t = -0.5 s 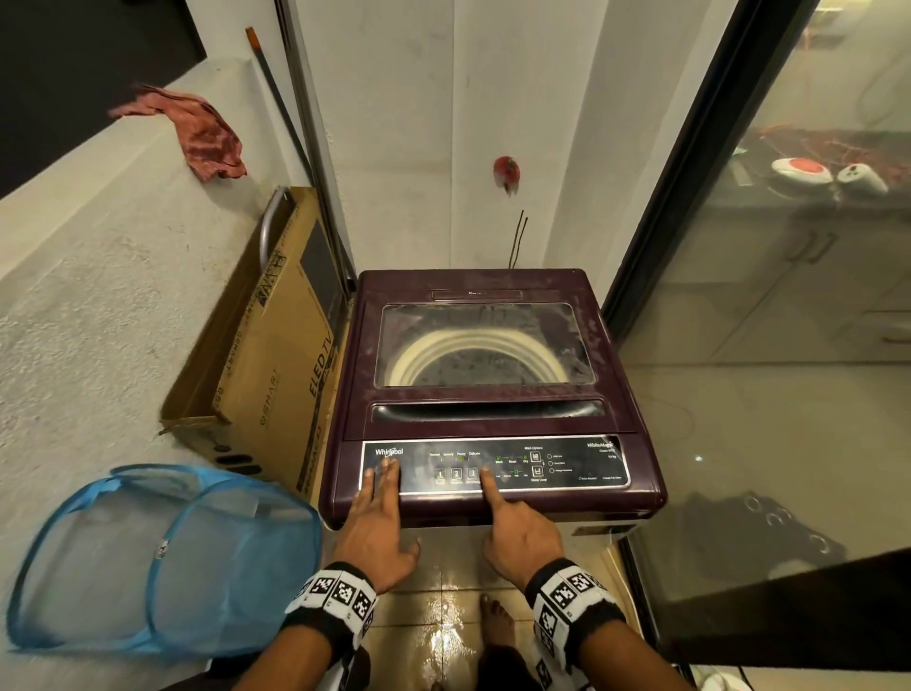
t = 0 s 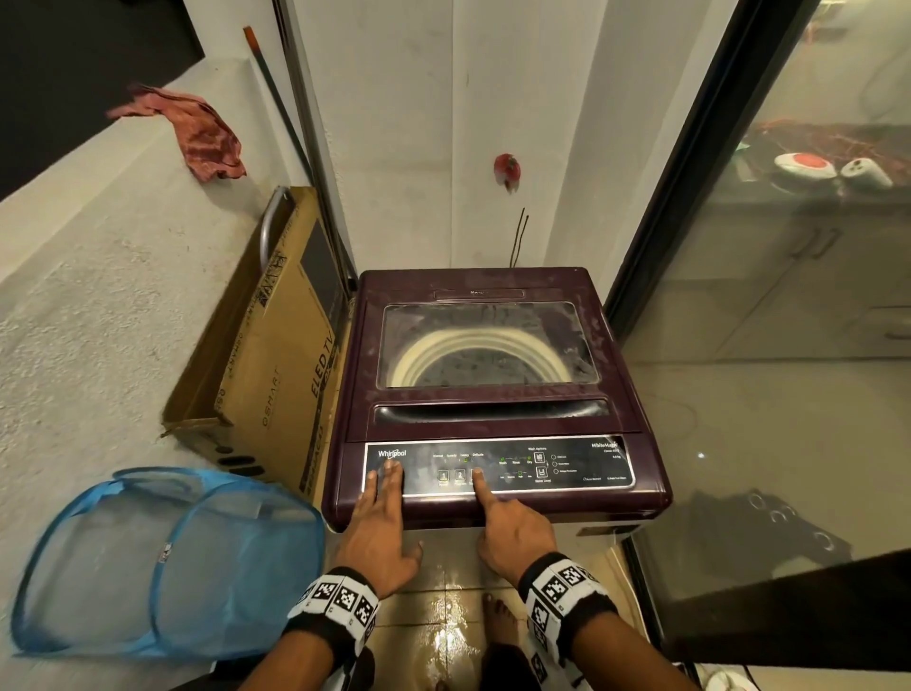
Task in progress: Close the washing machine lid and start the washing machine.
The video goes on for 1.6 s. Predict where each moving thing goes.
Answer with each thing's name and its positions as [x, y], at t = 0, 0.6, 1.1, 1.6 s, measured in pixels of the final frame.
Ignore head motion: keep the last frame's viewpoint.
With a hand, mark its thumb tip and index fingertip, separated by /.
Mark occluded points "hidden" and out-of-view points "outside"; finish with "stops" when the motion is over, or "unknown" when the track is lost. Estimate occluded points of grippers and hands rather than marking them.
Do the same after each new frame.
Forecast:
right hand: [489, 526]/[479, 461] [492, 527]/[475, 464] [500, 537]/[491, 481] [498, 533]/[489, 482]

